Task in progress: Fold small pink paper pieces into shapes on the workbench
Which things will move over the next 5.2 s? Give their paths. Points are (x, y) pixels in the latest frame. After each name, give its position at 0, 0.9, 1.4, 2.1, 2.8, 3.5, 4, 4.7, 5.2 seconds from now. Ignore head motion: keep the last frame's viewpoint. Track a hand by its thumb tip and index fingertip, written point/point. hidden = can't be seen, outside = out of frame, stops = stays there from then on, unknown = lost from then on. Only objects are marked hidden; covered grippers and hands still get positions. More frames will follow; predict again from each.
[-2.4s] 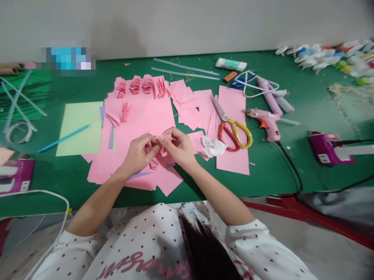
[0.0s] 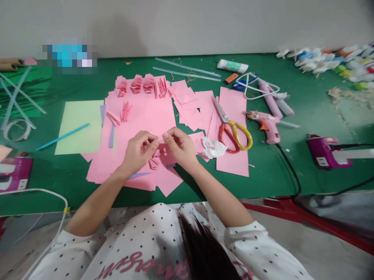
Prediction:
small pink paper piece: hidden hidden (157, 131) (152, 139) (154, 137) (158, 138) (160, 140) (160, 139) (156, 141)
left hand: (159, 141)/(155, 147) (146, 138)/(151, 129) (150, 137)/(150, 127) (149, 129)/(147, 139) (150, 133)/(148, 139) (156, 141)/(152, 148) (160, 143)/(157, 150) (164, 147)/(157, 147) (159, 145)/(159, 142)
right hand: (163, 133)/(166, 143) (173, 132)/(173, 130) (165, 137)/(163, 135) (165, 135)/(157, 133) (159, 141)/(156, 136) (164, 137)/(166, 140) (164, 133)/(167, 138) (164, 136)/(166, 140) (160, 144)/(159, 144)

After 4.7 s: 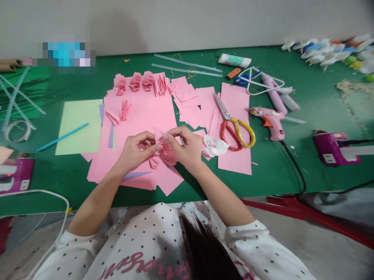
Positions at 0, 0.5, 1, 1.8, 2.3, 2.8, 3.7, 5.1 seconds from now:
left hand: (164, 146)/(156, 146) (158, 144)/(159, 141) (161, 143)/(157, 147) (156, 139)/(155, 146) (160, 140)/(157, 145) (162, 141)/(157, 148) (161, 143)/(157, 146) (152, 138)/(151, 139)
right hand: (163, 135)/(165, 139) (159, 143)/(158, 144) (160, 140)/(165, 147) (162, 135)/(167, 142) (161, 136)/(164, 141) (157, 137)/(162, 141) (162, 132)/(169, 142) (158, 137)/(164, 145)

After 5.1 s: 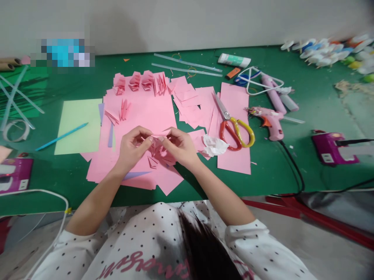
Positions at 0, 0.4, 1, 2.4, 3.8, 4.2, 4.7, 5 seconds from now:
left hand: (152, 138)/(151, 138) (152, 140)/(151, 144) (154, 139)/(152, 142) (156, 136)/(150, 141) (164, 142)/(156, 147) (154, 133)/(151, 144) (155, 135)/(148, 142) (157, 137)/(154, 143)
right hand: (158, 137)/(164, 144) (155, 139)/(157, 140) (157, 140)/(158, 139) (158, 136)/(161, 140) (161, 133)/(164, 138) (159, 140)/(157, 141) (156, 138)/(157, 137) (159, 137)/(162, 138)

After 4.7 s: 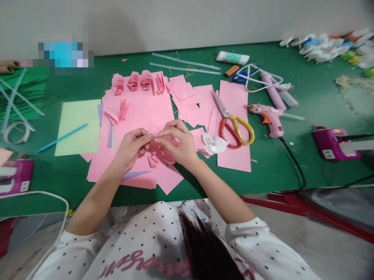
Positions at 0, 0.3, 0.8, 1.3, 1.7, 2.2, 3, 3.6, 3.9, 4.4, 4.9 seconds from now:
left hand: (154, 135)/(147, 142) (156, 137)/(153, 143) (158, 137)/(156, 144) (160, 142)/(155, 146) (157, 139)/(152, 145) (158, 139)/(152, 144) (160, 141)/(149, 147) (161, 140)/(153, 148) (157, 137)/(155, 145) stops
right hand: (155, 138)/(156, 137) (158, 136)/(161, 137) (160, 134)/(165, 134) (159, 133)/(166, 134) (161, 130)/(165, 130) (158, 131)/(166, 141) (157, 134)/(163, 142) (159, 133)/(166, 141) (160, 130)/(167, 139) (158, 133)/(163, 140) (160, 131)/(164, 139)

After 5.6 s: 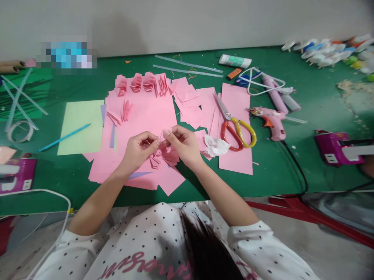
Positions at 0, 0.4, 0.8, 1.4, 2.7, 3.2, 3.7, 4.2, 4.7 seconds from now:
left hand: (161, 142)/(157, 146) (163, 141)/(158, 146) (160, 140)/(154, 145) (160, 139)/(157, 145) (164, 144)/(162, 149) (160, 143)/(159, 148) (156, 146)/(153, 150) (160, 141)/(152, 152) (161, 140)/(156, 154)
right hand: (164, 131)/(166, 139) (159, 138)/(163, 142) (160, 139)/(161, 141) (159, 140)/(162, 143) (163, 132)/(168, 141) (165, 129)/(169, 140) (157, 139)/(164, 145) (158, 139)/(163, 147) (160, 139)/(167, 148)

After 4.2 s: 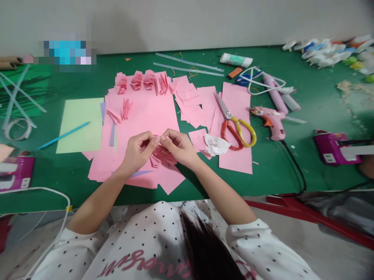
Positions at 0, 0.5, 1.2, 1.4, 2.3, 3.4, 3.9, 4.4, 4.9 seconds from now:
small pink paper piece: hidden hidden hidden hidden (158, 130) (152, 137) (153, 137) stops
left hand: (161, 139)/(152, 150) (162, 139)/(157, 153) (153, 135)/(149, 146) (149, 129)/(149, 132) (150, 135)/(152, 127) (151, 131)/(148, 139) (150, 130)/(148, 138) (149, 130)/(148, 137) (153, 133)/(151, 139)
right hand: (159, 137)/(164, 146) (161, 138)/(168, 146) (169, 127)/(175, 141) (173, 128)/(172, 136) (164, 133)/(163, 132) (164, 133)/(155, 132) (160, 137)/(158, 127) (156, 140)/(154, 134) (162, 136)/(159, 133)

